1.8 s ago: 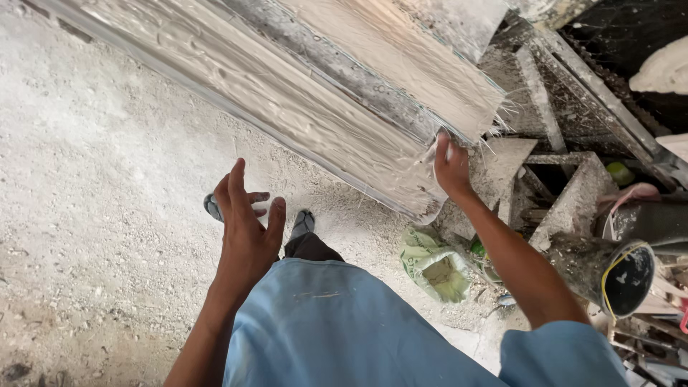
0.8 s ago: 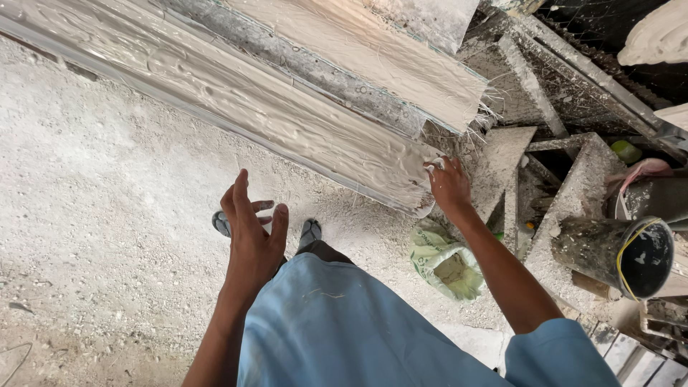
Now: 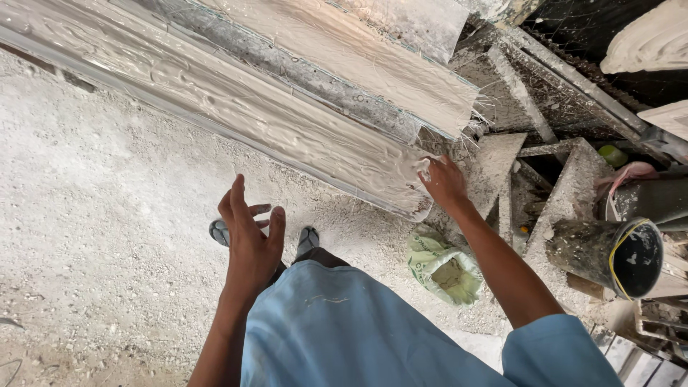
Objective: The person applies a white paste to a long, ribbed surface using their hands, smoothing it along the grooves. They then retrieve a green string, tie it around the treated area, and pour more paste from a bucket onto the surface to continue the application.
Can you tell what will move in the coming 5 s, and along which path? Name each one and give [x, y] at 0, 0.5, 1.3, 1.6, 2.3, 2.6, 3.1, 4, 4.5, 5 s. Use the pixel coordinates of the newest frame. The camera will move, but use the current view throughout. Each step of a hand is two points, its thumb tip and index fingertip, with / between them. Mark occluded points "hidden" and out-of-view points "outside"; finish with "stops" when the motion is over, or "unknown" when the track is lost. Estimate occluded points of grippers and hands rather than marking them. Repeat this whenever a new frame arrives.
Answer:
left hand: [280, 211]/[239, 176] [270, 214]/[222, 184] [82, 211]/[28, 198] outside outside outside outside outside outside outside
right hand: [421, 174]/[425, 170] [427, 157]/[425, 145] [223, 118]/[200, 79] [139, 97]/[120, 61] outside outside outside outside outside outside

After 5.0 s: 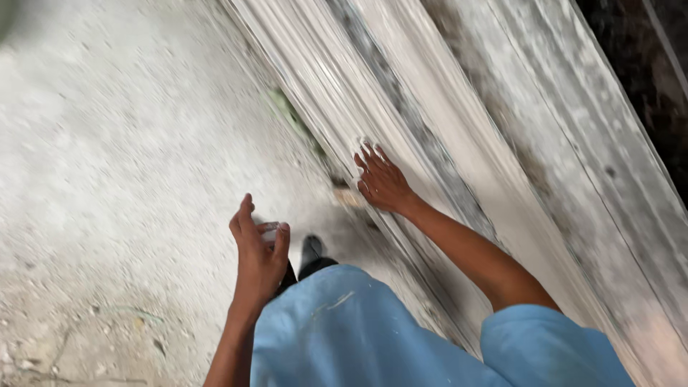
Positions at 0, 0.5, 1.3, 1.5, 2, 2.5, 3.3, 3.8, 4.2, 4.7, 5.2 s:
left hand: [283, 226]/[246, 197] outside/[338, 376] outside outside outside outside outside outside outside outside outside/[249, 370]
right hand: [360, 183]/[361, 165] [461, 293]/[466, 287] outside outside outside outside outside outside outside [451, 355]/[487, 329] [351, 236]/[388, 201]

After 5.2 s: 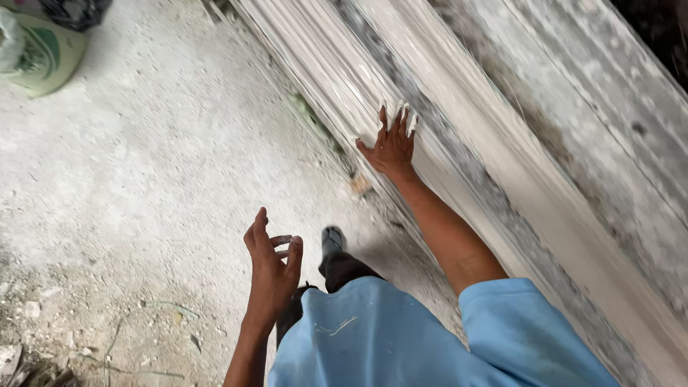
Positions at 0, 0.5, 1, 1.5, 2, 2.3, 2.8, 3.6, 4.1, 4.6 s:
left hand: [297, 239]/[262, 210] [225, 83]/[198, 62] outside outside outside outside outside outside/[369, 10] [422, 59]/[440, 82] [499, 143]/[516, 166]
right hand: [355, 141]/[385, 104] [270, 25]/outside outside outside outside outside outside [330, 8]/[353, 8] [368, 52]/[394, 51] [456, 195]/[468, 199]

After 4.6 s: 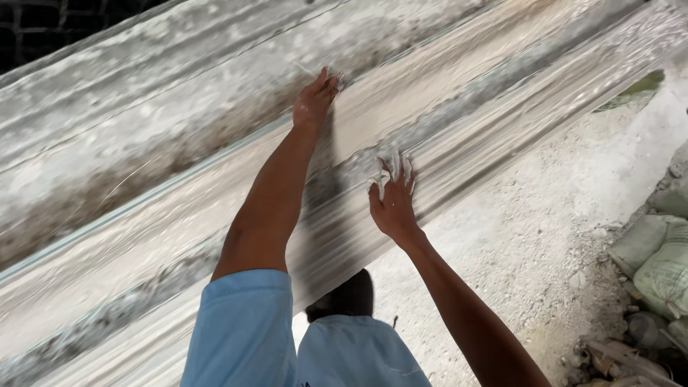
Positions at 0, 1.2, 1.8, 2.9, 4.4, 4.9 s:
left hand: [308, 105]/[337, 91] [539, 40]/[568, 19] outside [660, 46]/[644, 21] [648, 20]/[626, 25] [665, 21]/[654, 17]
right hand: [373, 186]/[379, 170] [619, 57]/[618, 44] outside [592, 19]/[588, 16] [612, 25]/[600, 13] [632, 11]/[614, 6]

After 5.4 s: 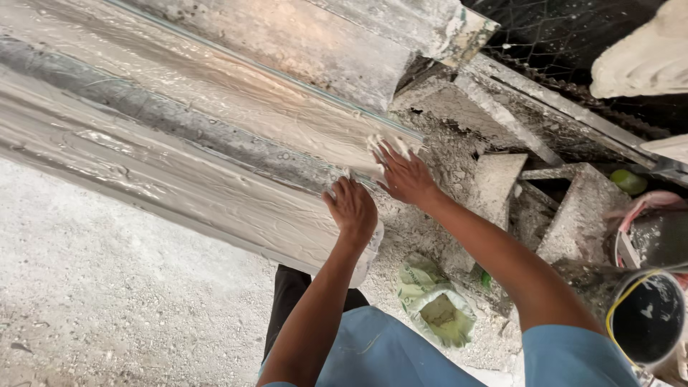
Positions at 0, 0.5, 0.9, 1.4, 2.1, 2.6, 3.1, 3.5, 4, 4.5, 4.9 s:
left hand: [362, 200]/[353, 193] [264, 139]/[254, 134] [160, 71]/[145, 60] outside outside outside outside outside outside outside outside
right hand: [376, 184]/[375, 150] [272, 121]/[260, 95] [162, 45]/[148, 14] outside outside outside outside outside outside outside outside

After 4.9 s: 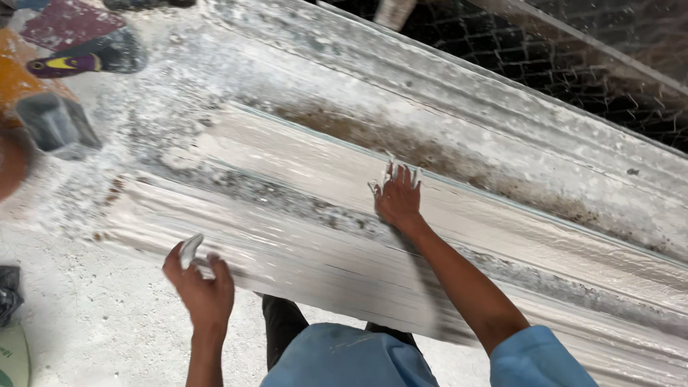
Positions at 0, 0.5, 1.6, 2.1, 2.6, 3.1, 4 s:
left hand: [213, 256]/[201, 237] outside/[389, 377] outside outside outside outside outside
right hand: [375, 186]/[390, 166] [532, 230]/[540, 217] outside outside outside outside [418, 217]/[413, 181]

